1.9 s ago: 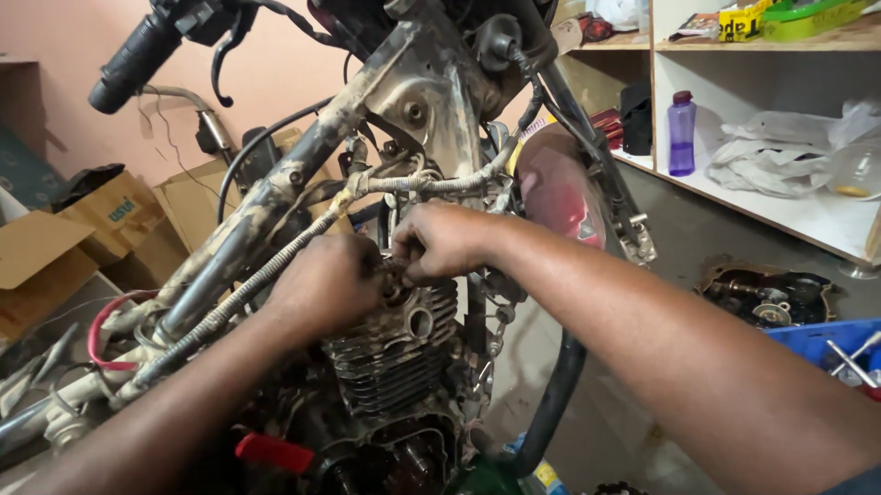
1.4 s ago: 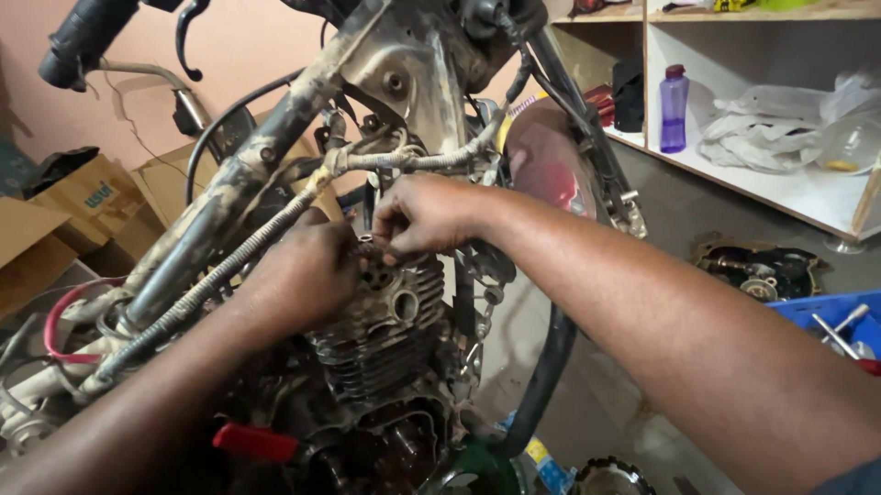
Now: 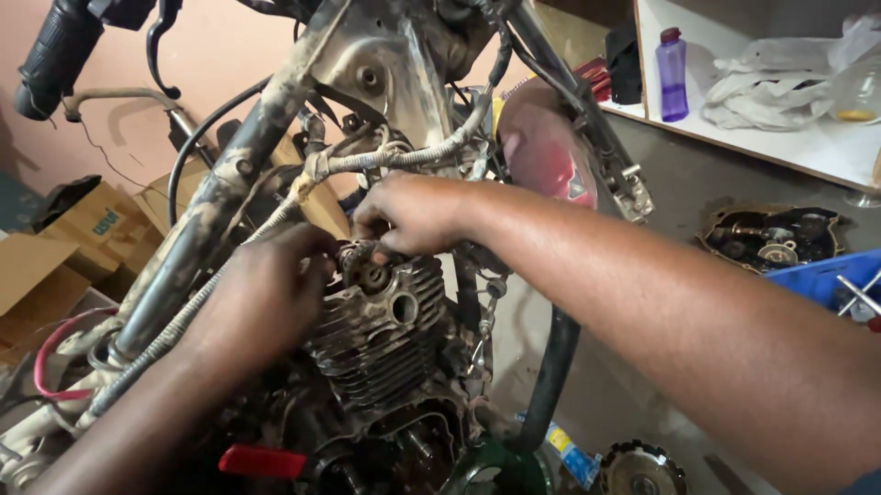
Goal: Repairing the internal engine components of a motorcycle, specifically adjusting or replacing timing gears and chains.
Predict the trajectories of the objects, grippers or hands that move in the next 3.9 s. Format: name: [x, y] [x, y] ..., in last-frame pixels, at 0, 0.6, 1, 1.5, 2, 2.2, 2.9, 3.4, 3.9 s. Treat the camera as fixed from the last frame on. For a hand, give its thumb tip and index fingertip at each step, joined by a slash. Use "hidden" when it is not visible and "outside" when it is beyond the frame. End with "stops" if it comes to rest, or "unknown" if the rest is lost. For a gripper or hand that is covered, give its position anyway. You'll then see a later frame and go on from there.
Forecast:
left hand: [319, 268]/[317, 260] [313, 295]/[329, 282] [360, 314]/[334, 309] [353, 338]/[316, 322] [355, 341]/[328, 305] [357, 343]/[335, 300] [350, 273]/[337, 237] [338, 269]/[328, 226] [338, 266]/[314, 228]

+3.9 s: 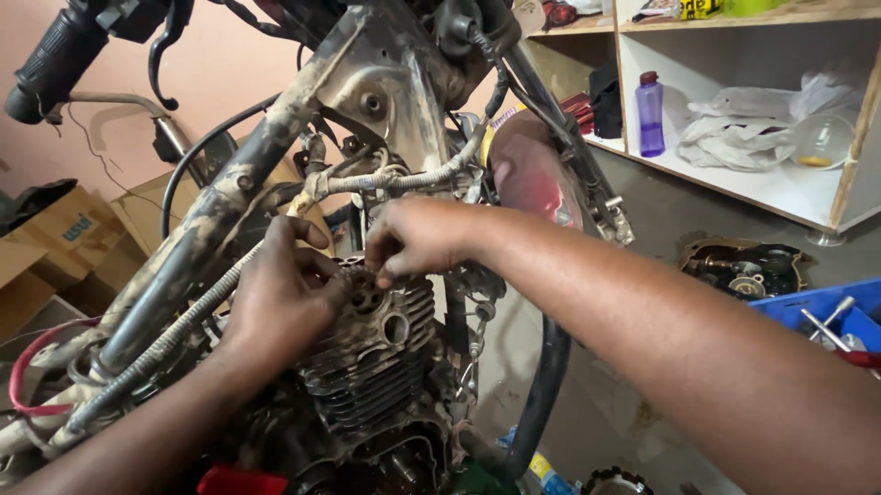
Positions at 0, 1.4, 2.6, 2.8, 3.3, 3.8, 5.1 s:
left hand: [335, 282]/[313, 244] [338, 286]/[316, 246] [334, 289]/[326, 251] [340, 295]/[321, 273] [330, 297]/[323, 277] [332, 298]/[317, 278] [341, 288]/[317, 246]
right hand: [388, 276]/[374, 275] [379, 280]/[373, 273] [375, 283]/[365, 272] [383, 272]/[363, 266] [384, 269]/[356, 262] [380, 275]/[358, 267] [363, 277]/[358, 263]

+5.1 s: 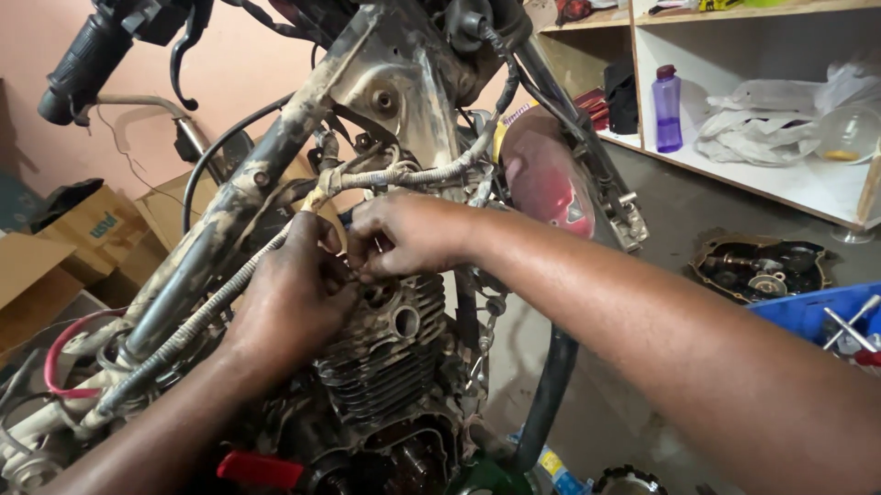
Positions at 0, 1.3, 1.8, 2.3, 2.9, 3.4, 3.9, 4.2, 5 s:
left hand: [351, 286]/[328, 245] [339, 282]/[323, 256] [344, 276]/[321, 246] [318, 223]/[330, 217] [281, 201]/[286, 160] [262, 212]/[240, 157] [366, 262]/[363, 238] [373, 265]/[351, 234] [367, 265]/[340, 220]
right hand: [373, 276]/[369, 262] [400, 274]/[391, 267] [373, 274]/[367, 258] [371, 268]/[376, 254] [373, 272]/[369, 258] [376, 269]/[372, 258] [378, 264]/[372, 254] [380, 265]/[374, 254] [384, 272]/[370, 256]

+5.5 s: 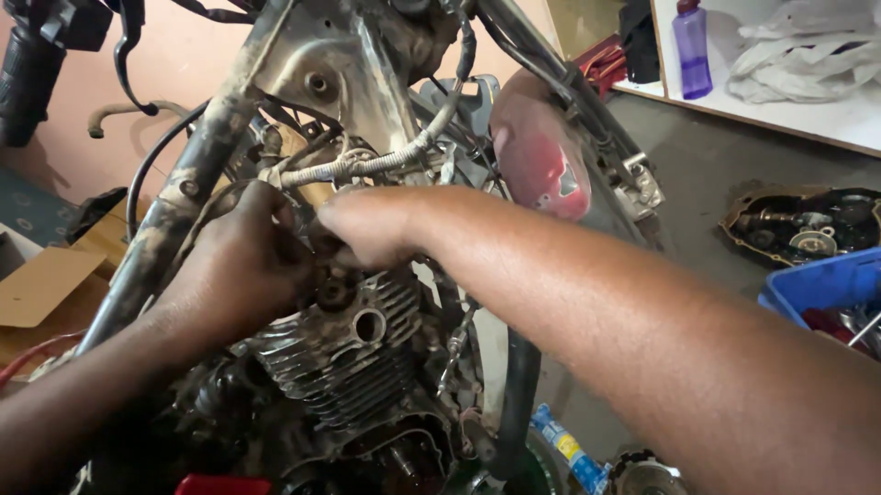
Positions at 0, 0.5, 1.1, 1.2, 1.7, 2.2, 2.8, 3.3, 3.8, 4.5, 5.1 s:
left hand: [315, 261]/[281, 220] [312, 272]/[296, 226] [302, 291]/[296, 253] [303, 293]/[298, 251] [309, 290]/[291, 253] [304, 285]/[300, 250] [287, 273]/[288, 251] [310, 289]/[307, 261] [301, 282]/[303, 272] [298, 279]/[303, 264] [300, 283]/[311, 257]

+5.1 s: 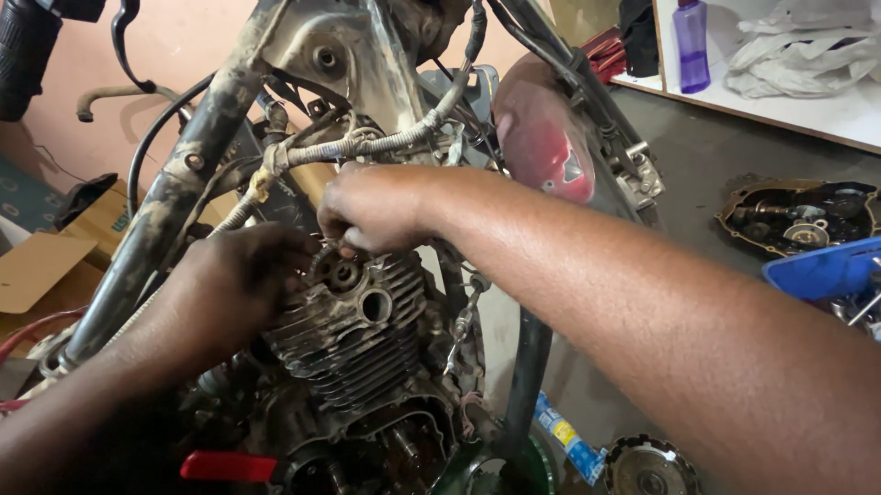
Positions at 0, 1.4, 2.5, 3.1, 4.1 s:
left hand: [299, 272]/[310, 246] [314, 274]/[302, 258] [320, 271]/[315, 253] [297, 256]/[284, 225] [298, 249]/[280, 236]

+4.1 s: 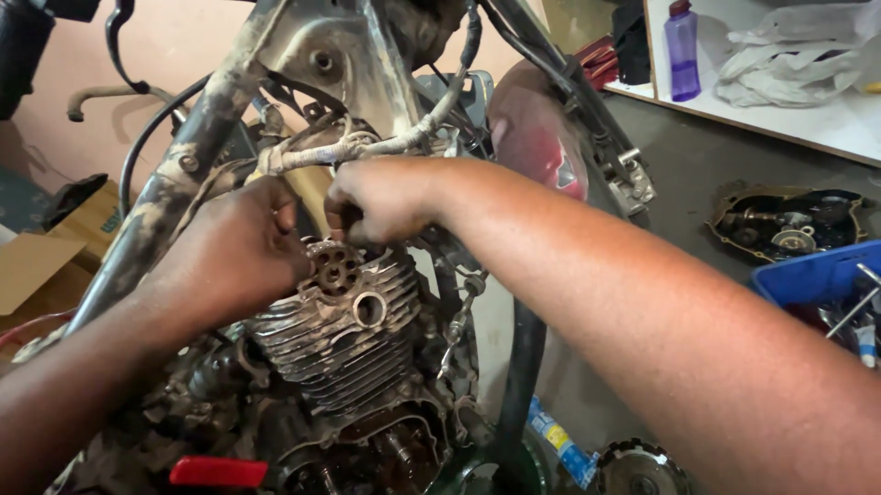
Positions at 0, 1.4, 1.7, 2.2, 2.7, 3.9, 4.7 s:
left hand: [295, 249]/[278, 236] [294, 269]/[303, 232] [304, 268]/[306, 244] [310, 266]/[309, 239] [302, 266]/[306, 243] stops
right hand: [360, 243]/[339, 235] [369, 253]/[351, 241] stops

